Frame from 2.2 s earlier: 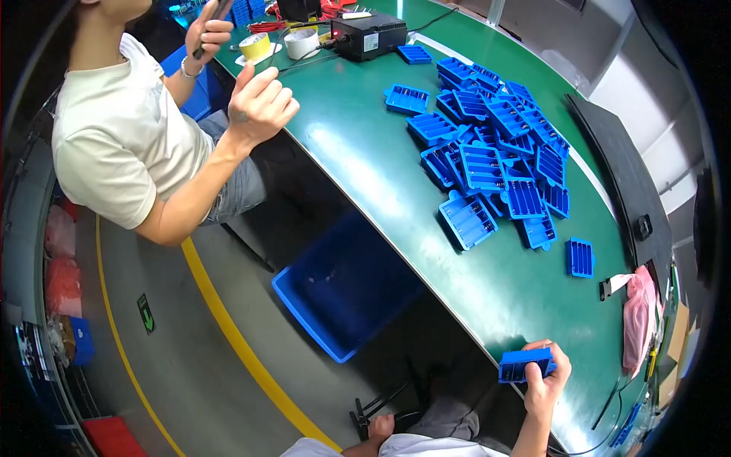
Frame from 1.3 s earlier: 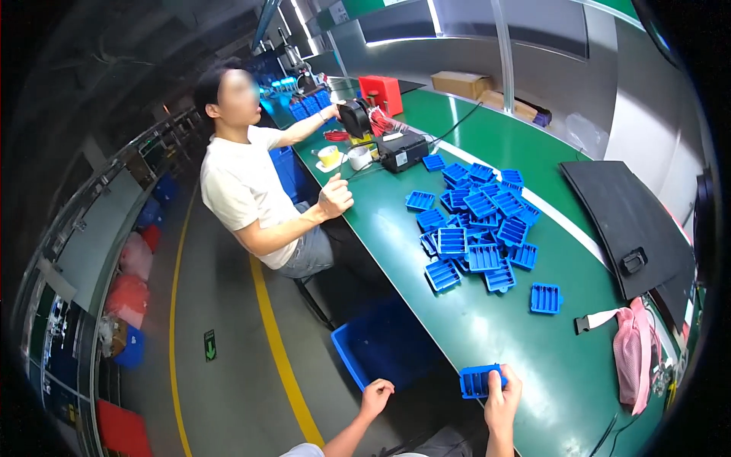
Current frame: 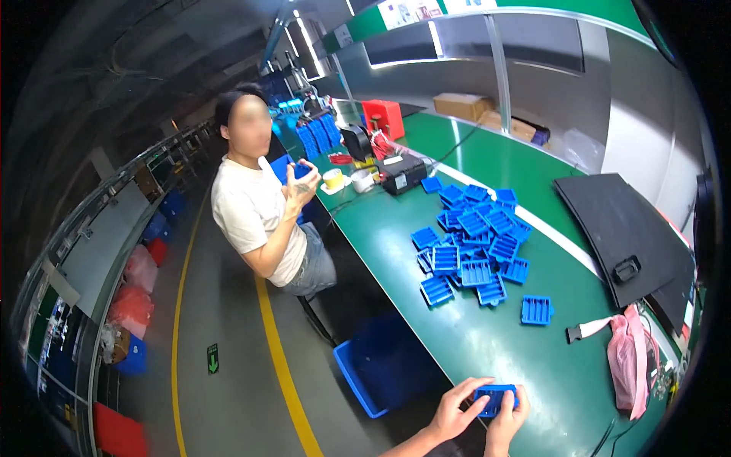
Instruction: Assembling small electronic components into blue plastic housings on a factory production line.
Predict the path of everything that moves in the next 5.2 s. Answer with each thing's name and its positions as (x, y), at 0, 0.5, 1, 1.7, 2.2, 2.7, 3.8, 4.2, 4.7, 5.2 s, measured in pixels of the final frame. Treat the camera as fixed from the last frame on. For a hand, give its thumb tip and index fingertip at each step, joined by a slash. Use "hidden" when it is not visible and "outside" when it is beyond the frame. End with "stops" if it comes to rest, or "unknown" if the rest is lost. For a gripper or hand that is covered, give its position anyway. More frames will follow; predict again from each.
blue plastic battery holder: (496, 400) (510, 397) (509, 399) (517, 403) (515, 404) (524, 407) outside outside stops
left hand: (487, 397)/(491, 379) (503, 385)/(508, 378) (501, 384)/(507, 379) (517, 394)/(516, 389) (518, 396)/(521, 384) (532, 401)/(531, 393) outside/(489, 453) outside outside outside
right hand: (509, 392)/(507, 392) (529, 392)/(527, 384) (524, 392)/(518, 395) (529, 400)/(525, 396) (531, 402)/(526, 396) (539, 402)/(533, 409) outside outside outside outside

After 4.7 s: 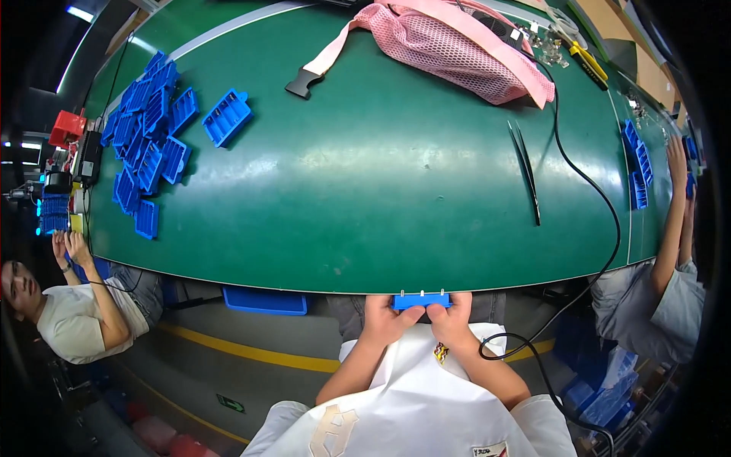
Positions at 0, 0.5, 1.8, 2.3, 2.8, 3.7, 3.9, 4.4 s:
blue plastic battery holder: (421, 300) (416, 304) (413, 323) (408, 325) (460, 299) (329, 208) (243, 170) hidden
left hand: (422, 309)/(415, 279) (411, 310)/(411, 291) (383, 307)/(408, 303) (372, 296)/(399, 317) (460, 338)/(456, 282) (335, 245)/(309, 217) (248, 203)/(207, 179) unknown
right hand: (427, 307)/(425, 279) (426, 309)/(414, 293) (421, 308)/(409, 309) (419, 298)/(406, 308) (523, 275)/(497, 245) (489, 283)/(500, 243) (526, 287)/(525, 270) (526, 299)/(524, 297)

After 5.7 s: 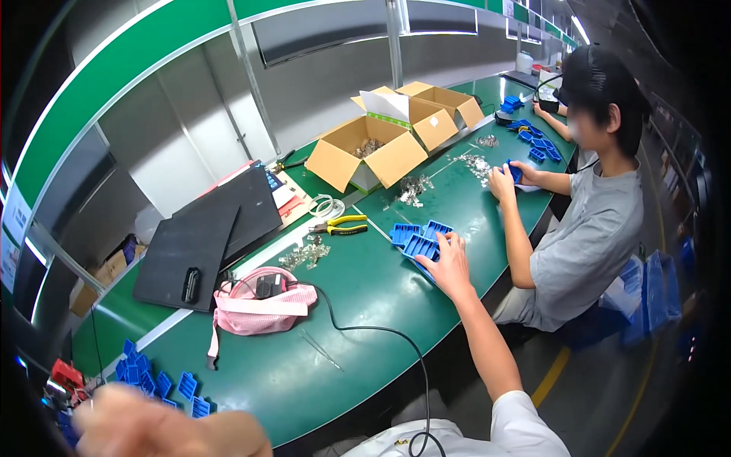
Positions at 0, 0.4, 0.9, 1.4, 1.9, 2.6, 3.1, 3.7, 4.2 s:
blue plastic battery holder: (421, 248) (422, 246) (442, 413) (403, 403) (349, 384) (338, 393) (340, 394) (334, 394) (333, 394)
left hand: (161, 443)/(139, 431) (339, 402)/(341, 397) (437, 442)/(447, 432) (437, 411)/(444, 399) (337, 389)/(332, 373) (329, 387)/(328, 380) (330, 387)/(328, 381) stops
right hand: (423, 259)/(440, 239) (425, 253)/(433, 242) (447, 404)/(451, 401) (371, 454)/(361, 441) (352, 372)/(351, 364) (345, 383)/(339, 375) (352, 376)/(343, 376) (345, 383)/(337, 381) (340, 385)/(333, 383)

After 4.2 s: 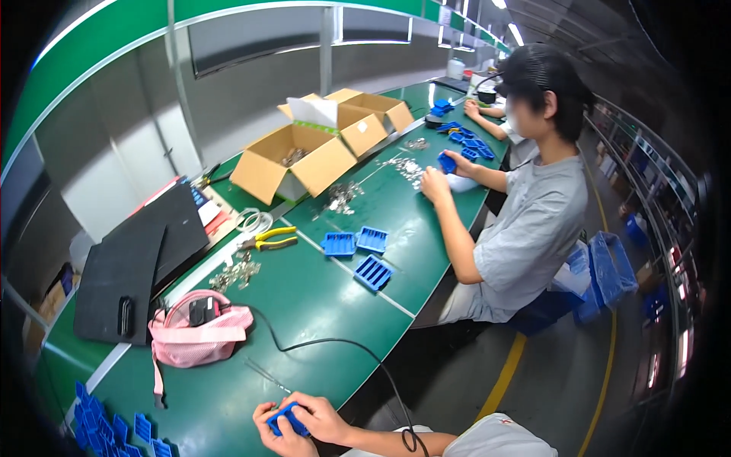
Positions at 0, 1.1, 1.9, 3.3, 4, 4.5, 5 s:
blue plastic battery holder: (289, 420) (286, 419) hidden hidden hidden (322, 440) (327, 452)
left hand: (283, 416)/(280, 413) (288, 412)/(279, 411) (317, 454)/(313, 445) (314, 448)/(305, 441) (313, 448)/(309, 445) (316, 444)/(324, 446) outside/(328, 449)
right hand: (294, 410)/(286, 409) (291, 409)/(286, 405) (324, 446)/(320, 440) (309, 444)/(309, 442) (309, 446)/(307, 441) (322, 443)/(317, 435) (324, 447)/(324, 449)

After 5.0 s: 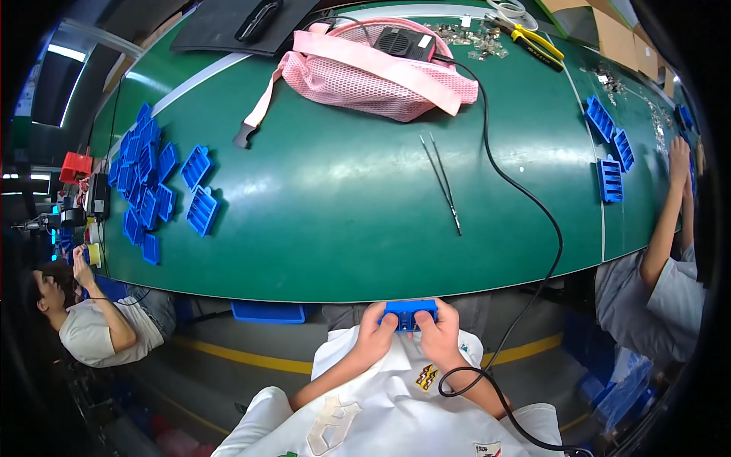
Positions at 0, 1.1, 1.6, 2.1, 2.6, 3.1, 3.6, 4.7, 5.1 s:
blue plastic battery holder: (409, 314) (402, 319) (404, 314) (383, 308) (408, 279) (416, 275) (414, 274) (405, 285) (407, 286)
left hand: (388, 319)/(407, 308) (381, 306)/(393, 323) (399, 333)/(394, 310) (379, 283)/(375, 256) (389, 261)/(396, 244) (394, 256)/(401, 243) (402, 261)/(406, 244) (398, 269)/(395, 260) (400, 272)/(397, 264)
right hand: (415, 311)/(408, 307) (407, 305)/(399, 319) (417, 308)/(413, 301) (394, 308)/(398, 263) (426, 268)/(421, 251) (438, 259)/(429, 251) (437, 257)/(429, 249) (428, 268)/(418, 258) (430, 267)/(420, 258)

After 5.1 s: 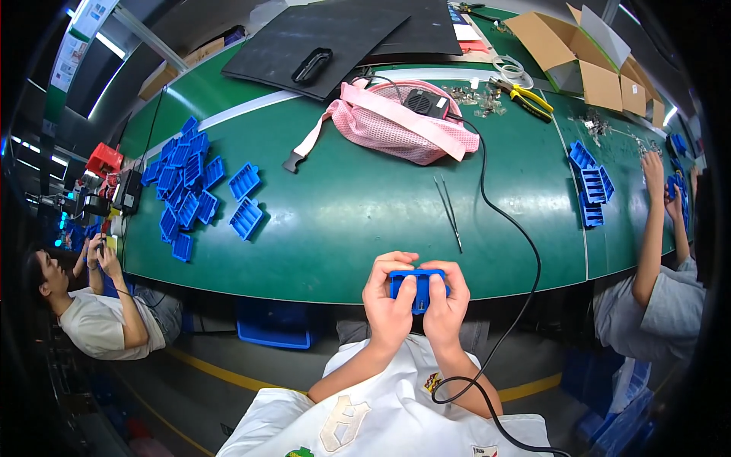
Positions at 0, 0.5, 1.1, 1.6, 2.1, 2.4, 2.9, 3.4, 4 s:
blue plastic battery holder: (418, 290) (418, 321) (421, 317) (420, 317) (414, 326) (417, 323) (420, 323) (407, 330) (400, 321)
left hand: (414, 278)/(411, 272) (418, 332)/(405, 309) (409, 327)/(401, 306) (416, 315)/(416, 303) (394, 321)/(415, 314) (392, 316)/(418, 313) (397, 311)/(413, 314) (379, 308)/(402, 323) (384, 300)/(399, 307)
right hand: (437, 275)/(429, 268) (435, 313)/(437, 298) (420, 316)/(425, 303) (422, 317)/(421, 307) (420, 320)/(411, 316) (428, 313)/(414, 314) (424, 313)/(414, 320) (412, 316)/(403, 332) (414, 303)/(400, 304)

